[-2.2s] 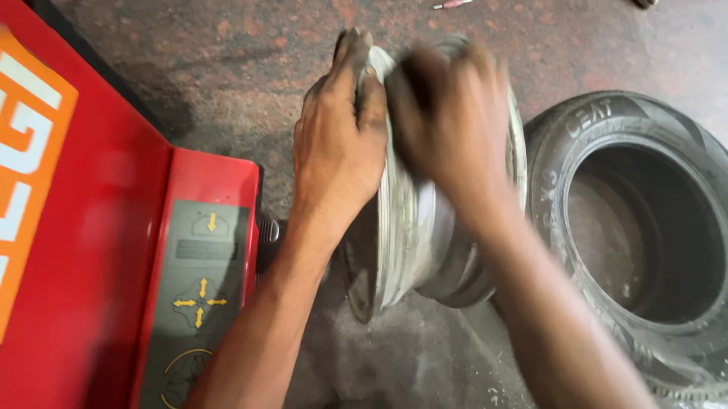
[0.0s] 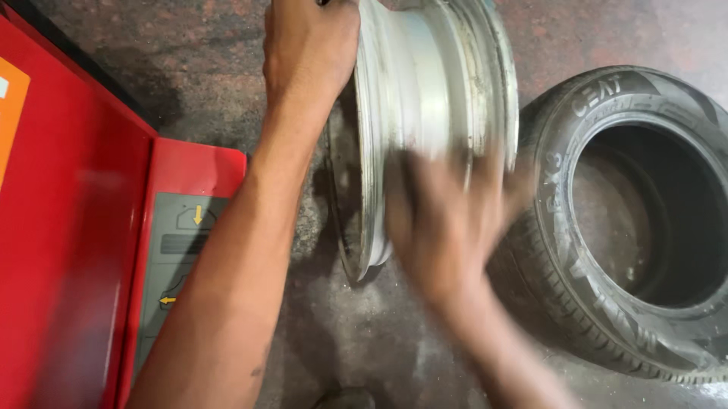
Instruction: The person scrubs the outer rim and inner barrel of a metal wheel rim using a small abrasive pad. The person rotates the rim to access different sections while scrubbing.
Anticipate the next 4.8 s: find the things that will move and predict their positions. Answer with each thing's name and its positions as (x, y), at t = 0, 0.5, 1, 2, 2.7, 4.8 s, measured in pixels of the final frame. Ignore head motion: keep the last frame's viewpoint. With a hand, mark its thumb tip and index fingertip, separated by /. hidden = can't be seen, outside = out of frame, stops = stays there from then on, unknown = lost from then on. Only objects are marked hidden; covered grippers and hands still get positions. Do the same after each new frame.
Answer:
silver metal wheel rim: (421, 119) (423, 122) (415, 135) (417, 101) (420, 114) (397, 136)
small brown abrasive pad: (405, 182) (414, 198) hidden hidden (396, 210) (580, 110)
left hand: outside outside/(333, 1) (366, 11)/outside outside outside unknown
right hand: (389, 151)/(400, 164) (396, 172)/(409, 174) (382, 18)/(395, 7) (356, 188)/(383, 123) (371, 225)/(377, 183) (579, 118)/(580, 106)

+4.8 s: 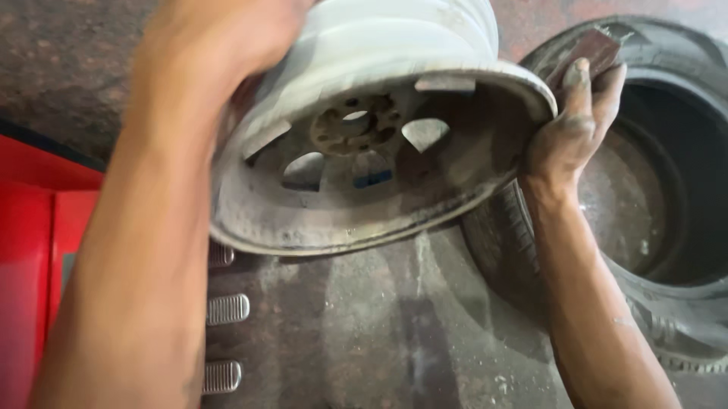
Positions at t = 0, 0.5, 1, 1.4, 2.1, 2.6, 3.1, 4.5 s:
silver metal wheel rim: (381, 125) (376, 173) (370, 131) (388, 137) (387, 155) (389, 165) (396, 163) (400, 184)
small brown abrasive pad: (586, 57) outside (376, 166) (354, 227) (321, 141) (377, 226) (379, 219) (386, 96)
right hand: (586, 67)/(586, 51) outside (379, 146)/(404, 104) (340, 217)/(344, 182) (328, 150)/(302, 108) (354, 212)/(375, 198) (371, 215)/(387, 174) (358, 104)/(370, 96)

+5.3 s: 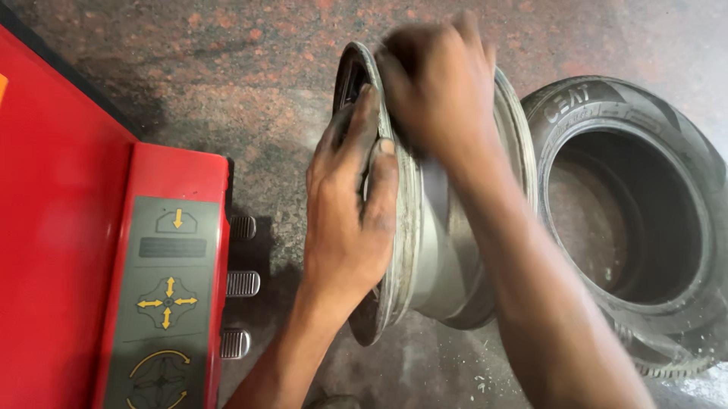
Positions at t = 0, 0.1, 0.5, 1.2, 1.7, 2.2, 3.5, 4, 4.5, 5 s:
silver metal wheel rim: (435, 195) (432, 187) (431, 192) (420, 193) (442, 188) (441, 188) (444, 182) (444, 179) (447, 169) (440, 177)
small brown abrasive pad: (403, 59) (427, 134) (421, 101) (404, 58) (441, 93) (428, 84) (431, 98) (427, 129) (435, 198) (425, 224)
left hand: (387, 147)/(370, 91) (386, 143)/(371, 88) (386, 143)/(372, 88) (386, 165)/(367, 103) (401, 104)/(380, 52) (392, 88)/(377, 47) (393, 62)/(374, 23) (391, 61)/(369, 24) (389, 74)/(371, 42) (397, 101)/(380, 58)
right hand: (386, 62)/(396, 54) (403, 133)/(414, 130) (401, 109)/(414, 95) (384, 61)/(396, 53) (418, 95)/(429, 90) (409, 100)/(422, 92) (417, 115)/(427, 105) (415, 134)/(423, 128) (417, 169)/(424, 171) (420, 184)/(431, 190)

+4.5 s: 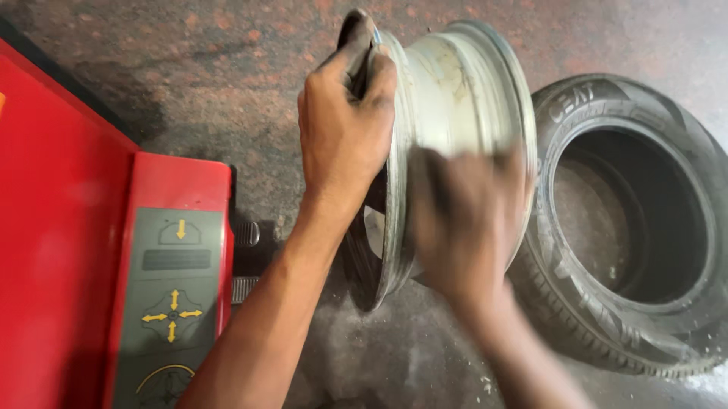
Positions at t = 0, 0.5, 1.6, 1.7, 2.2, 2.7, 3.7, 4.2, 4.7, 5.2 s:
silver metal wheel rim: (441, 153) (435, 158) (421, 172) (425, 172) (437, 191) (432, 182) (435, 176) (431, 169) (437, 170) (436, 155)
small brown abrasive pad: (430, 182) (421, 207) (415, 6) (409, 97) (416, 74) (407, 41) (417, 40) (414, 39) (425, 74) (428, 138)
left hand: (382, 57)/(364, 27) (390, 81)/(373, 40) (380, 298)/(366, 282) (378, 262)/(371, 272) (380, 120)/(374, 64) (377, 95)/(374, 41) (380, 67)/(372, 27) (383, 90)/(370, 49) (384, 100)/(377, 53) (380, 84)/(372, 41)
right hand: (412, 152)/(419, 155) (415, 166)/(426, 172) (385, 4)/outside (398, 33)/(413, 16) (403, 19)/(418, 12) (398, 15)/(412, 3) (407, 27)/outside (406, 39)/(415, 28) (404, 79)/(426, 67) (406, 136)/(422, 111)

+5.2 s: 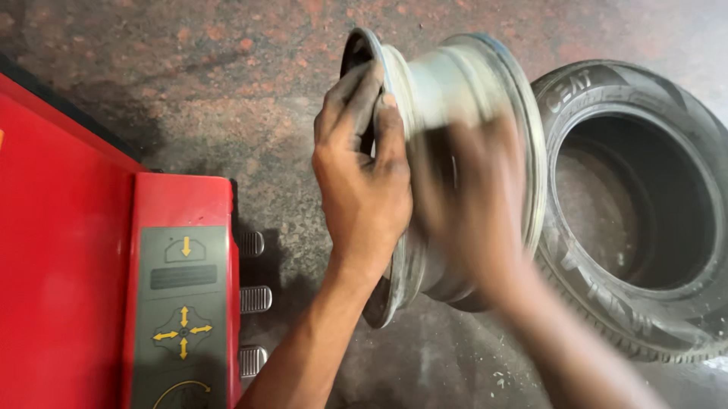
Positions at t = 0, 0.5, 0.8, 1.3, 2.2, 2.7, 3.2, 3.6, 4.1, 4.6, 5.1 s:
silver metal wheel rim: (446, 173) (452, 174) (450, 183) (449, 181) (446, 182) (453, 169) (459, 167) (454, 160) (449, 161) (448, 154) (456, 163)
small brown abrasive pad: (437, 157) (440, 190) (412, 51) (417, 57) hidden hidden (435, 59) (426, 100) (431, 93) (434, 135) (449, 193)
left hand: (387, 110)/(375, 69) (384, 87)/(373, 52) (386, 85)/(375, 52) (390, 101)/(380, 64) (394, 126)/(387, 83) (400, 114)/(387, 72) (392, 47)/(379, 33) (385, 46)/(379, 48) (385, 34)/(374, 35) (382, 34)/(377, 40) (390, 41)/(373, 27)
right hand: (415, 157)/(429, 131) (431, 179)/(438, 173) (415, 57)/(418, 41) (407, 51)/(409, 37) (387, 30)/(400, 21) (379, 28)/(395, 19) (433, 72)/(439, 60) (416, 51)/(429, 34) (418, 105)/(431, 102) (435, 135)/(438, 140) (431, 167)/(440, 163)

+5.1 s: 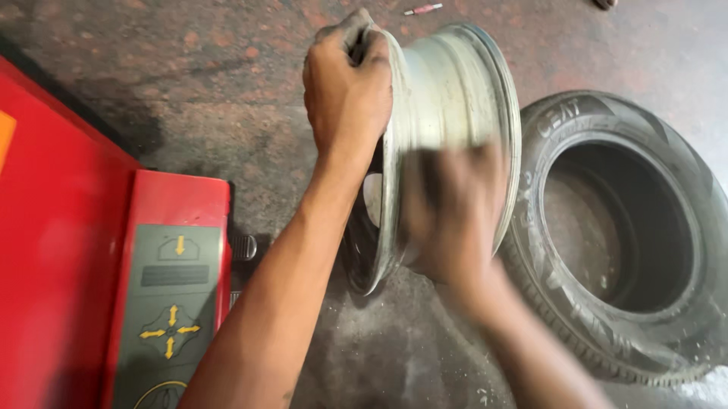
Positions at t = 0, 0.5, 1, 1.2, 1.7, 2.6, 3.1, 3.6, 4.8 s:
silver metal wheel rim: (435, 153) (427, 152) (414, 149) (418, 145) (426, 166) (436, 178) (447, 171) (450, 167) (438, 174)
small brown abrasive pad: (425, 180) (412, 216) (385, 55) (405, 45) (419, 102) (436, 152) (437, 184) (434, 198) (414, 48)
left hand: (375, 29)/(360, 16) (369, 45)/(360, 14) (365, 253)/(344, 217) (361, 269)/(353, 227) (368, 205)/(356, 183) (389, 86)/(371, 49) (395, 68)/(385, 25) (399, 72)/(390, 27) (399, 73)/(391, 35)
right hand: (409, 153)/(418, 150) (399, 186)/(406, 190) outside outside (403, 43)/(417, 23) (413, 135)/(426, 127) (421, 154)/(430, 148) (427, 179)/(435, 172) (406, 41)/(411, 28)

